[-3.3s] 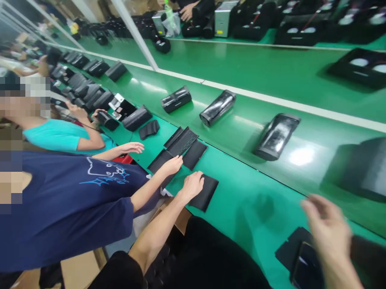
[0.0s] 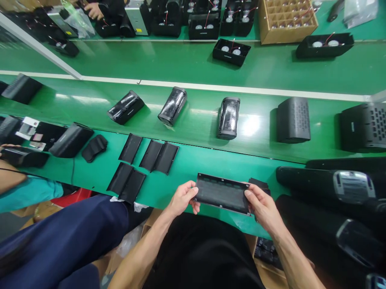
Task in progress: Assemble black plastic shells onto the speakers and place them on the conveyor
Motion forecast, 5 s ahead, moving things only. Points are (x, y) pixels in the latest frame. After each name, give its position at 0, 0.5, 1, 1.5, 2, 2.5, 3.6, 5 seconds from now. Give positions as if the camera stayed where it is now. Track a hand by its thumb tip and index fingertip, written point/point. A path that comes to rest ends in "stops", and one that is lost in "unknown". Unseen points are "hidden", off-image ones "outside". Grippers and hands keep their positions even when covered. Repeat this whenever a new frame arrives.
black perforated plastic shell: (223, 193) (222, 193) (221, 191) (221, 194) (216, 178) (199, 162) (179, 179) (188, 205)
black speaker body: (229, 118) (229, 118) (229, 118) (229, 118) (229, 118) (229, 118) (246, 129) (203, 195)
left hand: (199, 187)/(196, 192) (199, 186)/(196, 190) (198, 184)/(195, 189) (196, 186)/(194, 190) (190, 189)/(204, 172) (193, 168)/(200, 155) (164, 180)/(184, 162) (180, 202)/(208, 175)
right hand: (243, 189)/(239, 188) (243, 188)/(240, 189) (241, 186)/(240, 189) (247, 187)/(240, 183) (239, 178)/(239, 182) unknown

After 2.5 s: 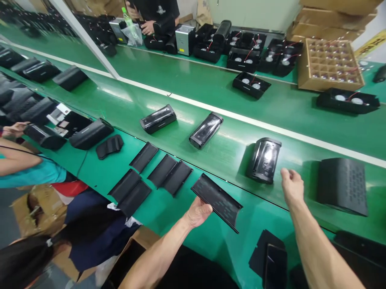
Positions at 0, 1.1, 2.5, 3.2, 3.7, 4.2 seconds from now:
black perforated plastic shell: (217, 201) (191, 227) (189, 279) (231, 265) (226, 277) (225, 271)
black speaker body: (264, 160) (286, 188) (219, 255) (215, 280) (220, 288) (221, 283)
left hand: (212, 209)/(218, 190) (178, 217)/(202, 197) (197, 262)/(229, 226) outside/(231, 234) (199, 228)/(199, 239) (205, 227)/(201, 238)

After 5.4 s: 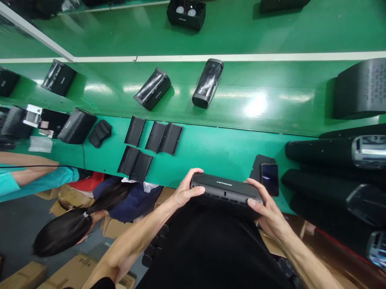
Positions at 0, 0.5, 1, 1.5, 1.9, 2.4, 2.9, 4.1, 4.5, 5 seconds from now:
black perforated plastic shell: (224, 201) (229, 221) (224, 207) (223, 178) (283, 91) (305, 87) stops
black speaker body: (226, 189) (229, 201) (225, 190) (220, 181) (276, 99) (293, 91) stops
black perforated plastic shell: (171, 139) (171, 139) (171, 139) (171, 139) (171, 139) (171, 139) (173, 138) (228, 185) (229, 191) (228, 190)
left hand: (204, 190)/(202, 173) (203, 209)/(204, 175) (200, 190)/(202, 170) (196, 155)/(200, 157) (159, 154)/(159, 159) (171, 151)/(172, 155) (171, 155)/(170, 160) (208, 174)/(210, 168) (209, 180)/(209, 171) (205, 182)/(206, 171)
right hand: (250, 196)/(248, 181) (253, 221)/(253, 187) (250, 201)/(246, 177) (243, 180)/(240, 176) (288, 109)/(275, 106) (192, 148)/(194, 147) (174, 148)/(177, 145) (244, 174)/(236, 170) (248, 188)/(240, 183) (247, 188)/(242, 179)

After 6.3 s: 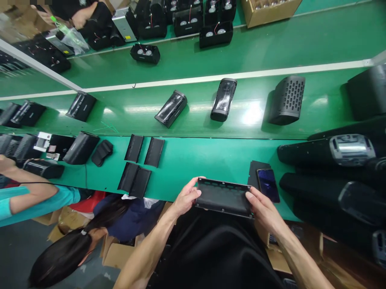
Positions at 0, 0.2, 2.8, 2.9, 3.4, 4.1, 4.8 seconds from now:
black perforated plastic shell: (224, 197) (223, 195) (193, 183) (190, 185) (188, 185) (196, 181) (197, 182)
black speaker body: (224, 100) (224, 100) (233, 181) (233, 182) (237, 181) (221, 178) (217, 176)
left hand: (202, 192)/(203, 178) (202, 189)/(205, 178) (172, 182)/(201, 168) (168, 177)/(198, 168) (171, 172)/(199, 169) (188, 178)/(210, 168) (191, 180)/(211, 165)
right hand: (245, 191)/(239, 187) (245, 187)/(236, 186) (231, 181)/(236, 157) (231, 182)/(237, 158) (236, 179)/(240, 163) (214, 180)/(234, 155) (210, 181)/(225, 154)

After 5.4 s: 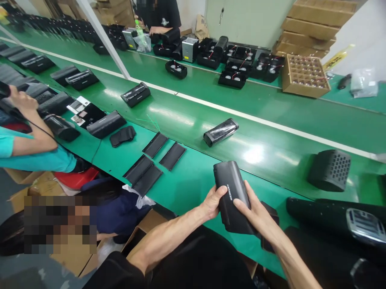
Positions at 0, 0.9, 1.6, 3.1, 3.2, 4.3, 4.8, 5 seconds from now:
black perforated plastic shell: (220, 201) (248, 239) (243, 234) (259, 257) (263, 260) (242, 222) (292, 155) (295, 154)
black speaker body: (233, 197) (252, 223) (244, 222) (263, 241) (266, 243) (243, 224) (287, 156) (290, 156)
left hand: (224, 188)/(231, 186) (210, 221)/(212, 191) (214, 206)/(206, 205) (215, 232)/(214, 203) (215, 232)/(214, 203) (216, 196)/(210, 201) (173, 165)/(173, 169) (164, 165)/(163, 164)
right hand: (234, 201)/(248, 184) (254, 247)/(256, 219) (245, 226)/(242, 218) (255, 269)/(261, 234) (253, 268)/(260, 237) (250, 231)/(244, 224) (293, 170)/(278, 162) unknown

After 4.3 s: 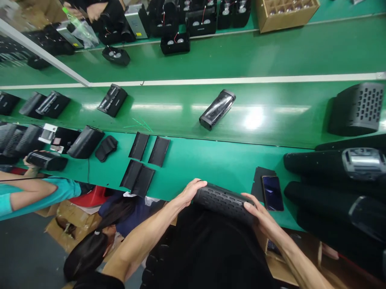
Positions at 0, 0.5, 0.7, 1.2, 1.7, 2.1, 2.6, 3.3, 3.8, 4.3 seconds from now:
black perforated plastic shell: (222, 202) (275, 109) (276, 108) (280, 105) stops
black speaker body: (223, 205) (270, 113) (271, 112) (275, 108) stops
black perforated plastic shell: (159, 151) (159, 151) (159, 151) (165, 152) (213, 174) (222, 199) (222, 201) (221, 193) (220, 186) (220, 186)
left hand: (206, 179)/(204, 184) (160, 162)/(162, 165) (152, 164)/(152, 163) (163, 151)/(160, 151) (201, 171)/(200, 181) (197, 182)/(203, 179) (199, 192)/(203, 184) (200, 188)/(202, 182) (200, 184)/(203, 179) (200, 183)/(203, 177)
right hand: (245, 201)/(242, 195) (280, 125)/(264, 122) unknown

